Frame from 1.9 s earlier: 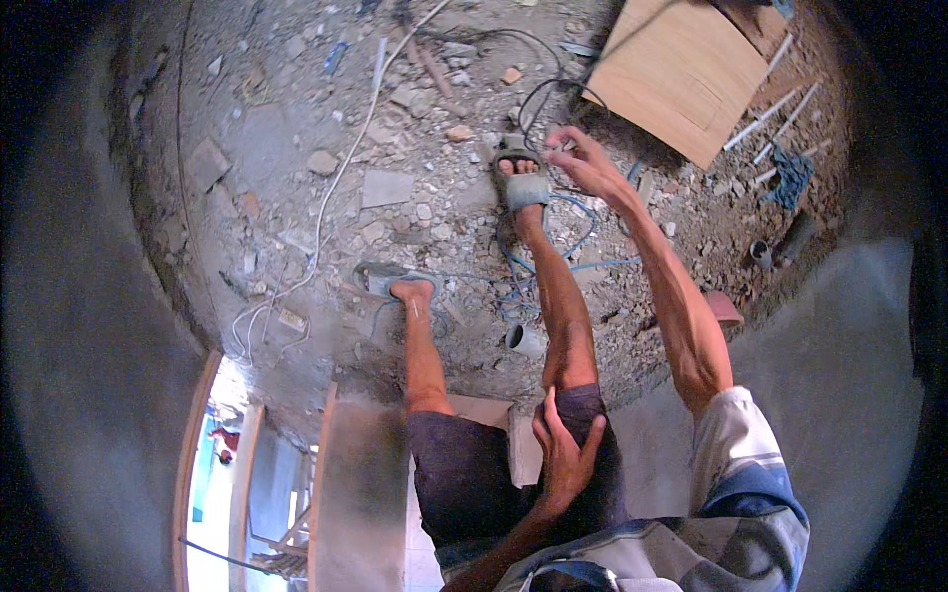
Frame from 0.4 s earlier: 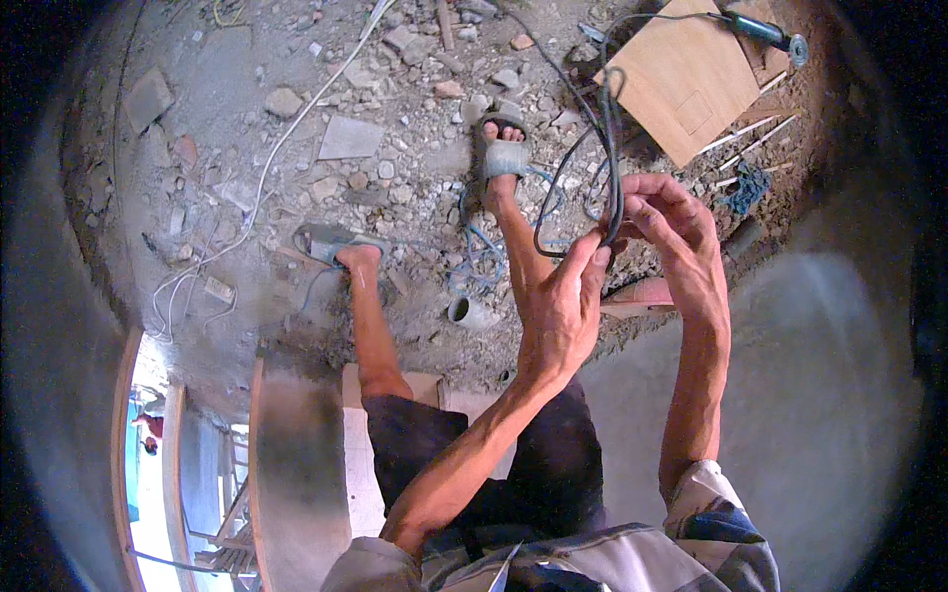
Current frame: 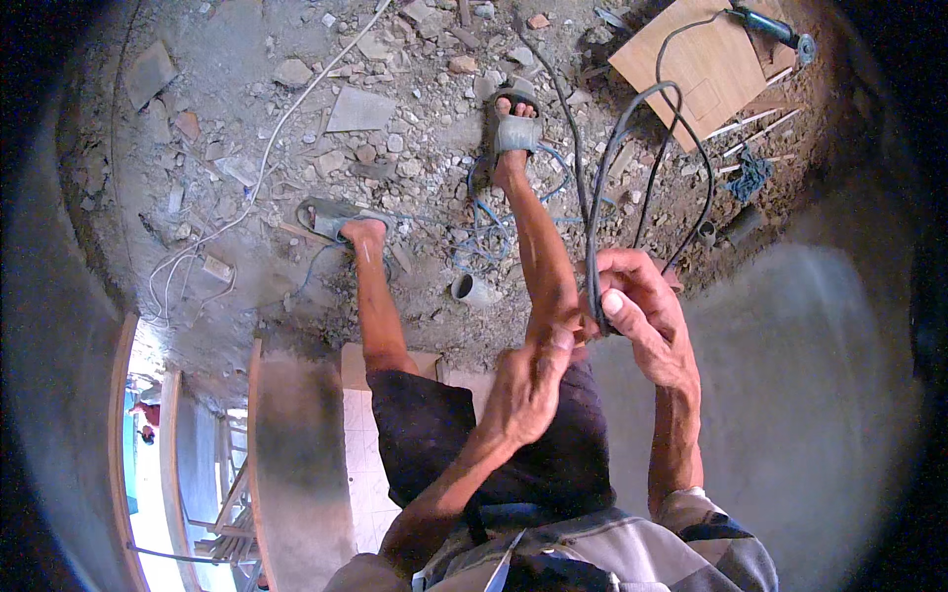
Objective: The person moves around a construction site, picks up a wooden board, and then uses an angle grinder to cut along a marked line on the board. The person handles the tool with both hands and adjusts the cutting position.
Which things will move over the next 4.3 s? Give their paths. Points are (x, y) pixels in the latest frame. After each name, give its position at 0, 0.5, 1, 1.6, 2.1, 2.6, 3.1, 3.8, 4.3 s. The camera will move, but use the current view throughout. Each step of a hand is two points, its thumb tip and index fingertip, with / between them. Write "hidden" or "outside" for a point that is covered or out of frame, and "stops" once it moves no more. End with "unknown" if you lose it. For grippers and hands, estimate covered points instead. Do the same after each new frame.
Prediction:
black power cord with plug: (595, 252) (567, 250) (551, 249) (436, 323) (352, 289) (361, 269) (246, 288) (227, 305) (237, 298)
white power strip: (218, 269) (218, 269) (218, 269) (218, 269) (218, 269) (235, 247) (224, 292) (235, 308) (240, 314)
left hand: (557, 328)/(568, 310) (560, 223)/(564, 206) (389, 177)/(398, 172) (475, 357)/(487, 350) (279, 284)/(281, 279) (228, 254)/(223, 262) (221, 301)/(221, 299) (231, 315)/(228, 313) (236, 318)/(236, 315)
right hand: (604, 294)/(588, 266) (590, 261)/(574, 235) (584, 298)/(570, 283) (448, 334)/(455, 289) (355, 308)/(343, 261) (366, 292)/(368, 276) (251, 290)/(248, 279) (226, 301)/(231, 303) (236, 290)/(242, 287)

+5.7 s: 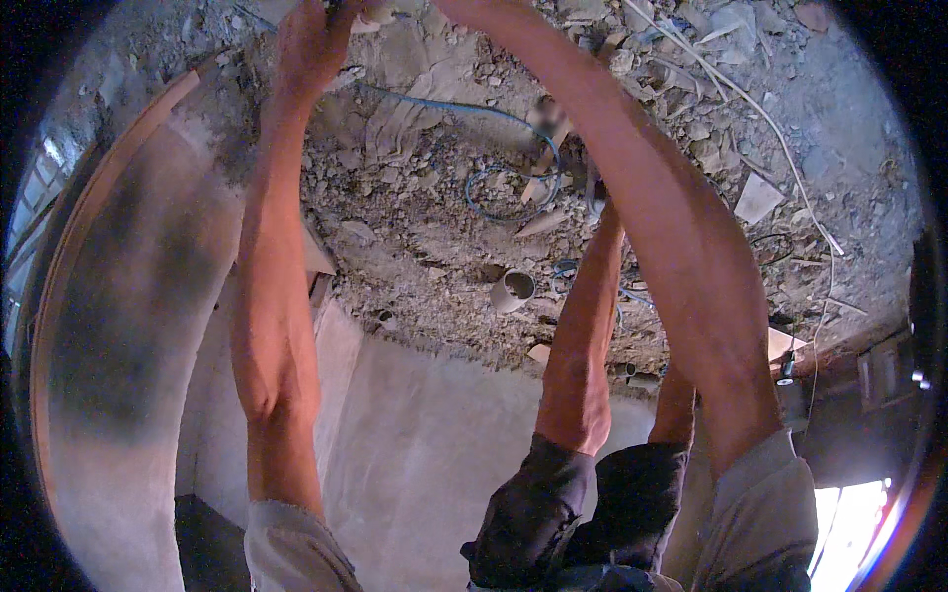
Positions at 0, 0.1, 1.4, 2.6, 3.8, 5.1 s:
white power strip: (370, 13) (364, 11) (351, 28) outside hidden hidden
left hand: outside outside outside (412, 130)/(398, 104) (776, 466)/(783, 442) (812, 347)/(813, 344)
right hand: outside outside outside (582, 154)/(584, 133) (644, 394)/(640, 384) (792, 372)/(787, 362)

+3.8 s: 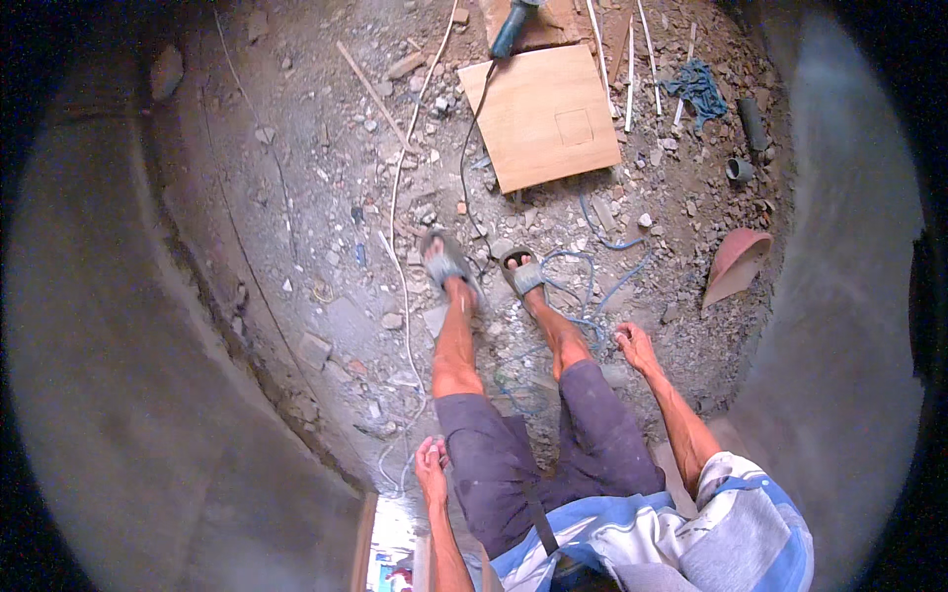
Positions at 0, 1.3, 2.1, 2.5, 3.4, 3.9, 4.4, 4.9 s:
wood-grain board with a marked square: (541, 115) (541, 115) (548, 109) (549, 112) (536, 78) (536, 82) (547, 77) (547, 77)
blue angle grinder: (512, 27) (500, 62) (649, 167) (646, 160) (625, 26) (629, 57) (599, 101) (620, 116)
black power cord with plug: (465, 163) (465, 163) (527, 226) (526, 218) (578, 152) (543, 179) (533, 184) (526, 183)
left hand: (437, 448)/(434, 439) (447, 82)/(445, 74) (464, 61)/(466, 70) (501, 68)/(483, 77) (474, 98)/(481, 109) (473, 103)/(472, 111) (558, 79)/(555, 98) (548, 70)/(538, 65)
right hand: (621, 337)/(623, 329) (506, 25)/(514, 29) (617, 172)/(629, 168) (620, 164)/(628, 164) (613, 31)/(609, 26) (614, 68)/(622, 60) (602, 125)/(579, 104) (609, 138)/(600, 109)

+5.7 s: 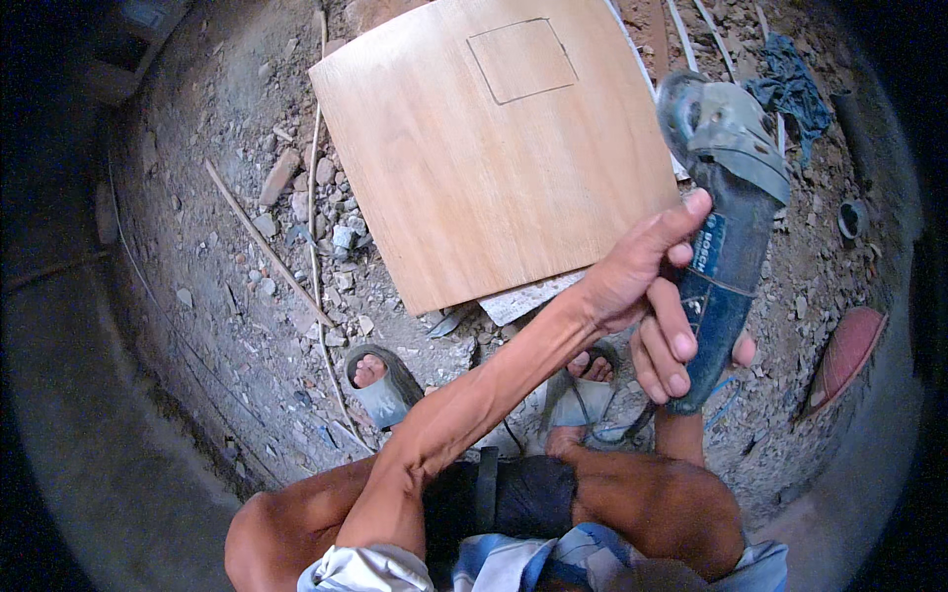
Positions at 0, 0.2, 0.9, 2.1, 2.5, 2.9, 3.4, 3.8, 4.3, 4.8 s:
blue angle grinder: (726, 237) (729, 234) (693, 233) (469, 146) (467, 145) (467, 142) (465, 141) (467, 143) (466, 145) (461, 151)
black power cord with plug: (590, 422) (579, 410) (512, 433) (489, 314) (487, 303) (484, 295) (480, 293) (476, 296) (479, 299) (482, 305)
left hand: (693, 186)/(719, 251) (699, 194)/(712, 260) (608, 180)/(642, 264) (464, 130)/(430, 118) (464, 128)/(430, 119) (462, 126)/(429, 118) (461, 125)/(429, 118) (461, 127)/(430, 123) (464, 130)/(433, 126) (465, 137)/(431, 131)
right hand: (751, 353)/(683, 252) (746, 343)/(694, 251) (671, 360)/(615, 272) (454, 210)/(488, 177) (455, 213)/(482, 166) (450, 206)/(483, 172) (449, 205)/(483, 171) (447, 207)/(481, 172) (449, 212)/(485, 179) unknown

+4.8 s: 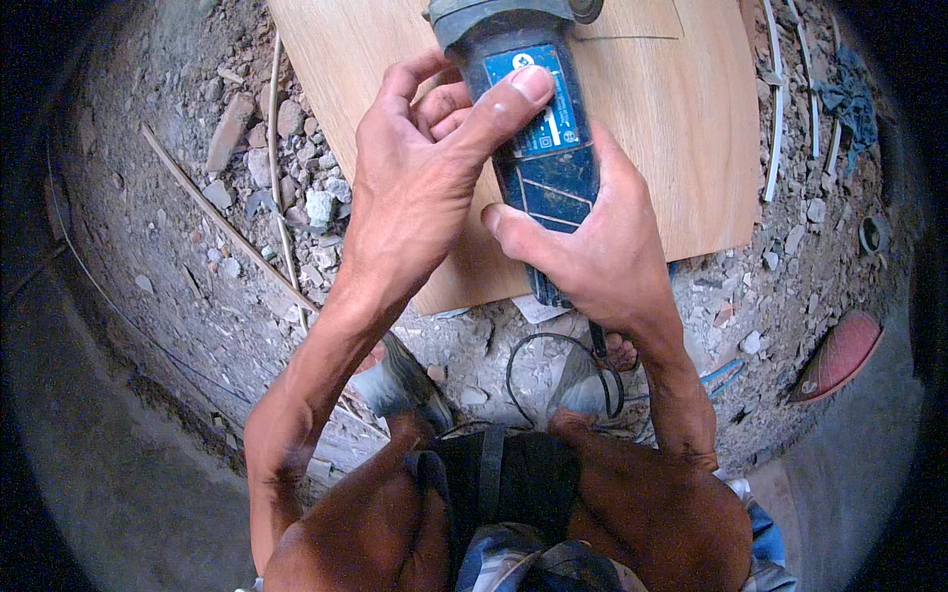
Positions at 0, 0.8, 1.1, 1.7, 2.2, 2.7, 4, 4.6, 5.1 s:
blue angle grinder: (530, 110) (539, 132) (552, 143) (559, 140) (559, 131) (562, 128) (556, 112) stops
black power cord with plug: (544, 332) (544, 338) (551, 340) (521, 345) (508, 340) stops
left hand: (557, 97)/(473, 69) (567, 124)/(485, 90) (570, 132)/(493, 98) (571, 138)/(507, 102) (565, 125)/(504, 98) (567, 116)/(507, 91) (559, 97)/(509, 83) (557, 90)/(508, 82) (555, 87)/(507, 76)

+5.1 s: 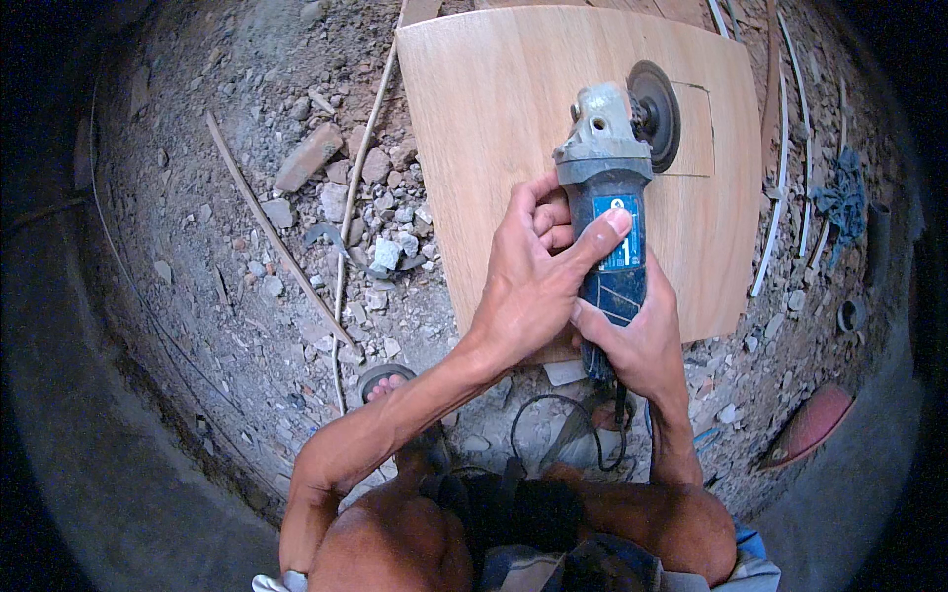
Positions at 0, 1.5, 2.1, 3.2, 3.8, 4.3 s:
blue angle grinder: (609, 222) (609, 218) (604, 216) (605, 241) stops
black power cord with plug: (542, 395) (548, 395) (557, 394) (573, 389) (572, 393) (569, 399)
left hand: (624, 218)/(574, 183) (623, 214)/(566, 181) (622, 214)/(564, 180) (628, 234)/(556, 197) stops

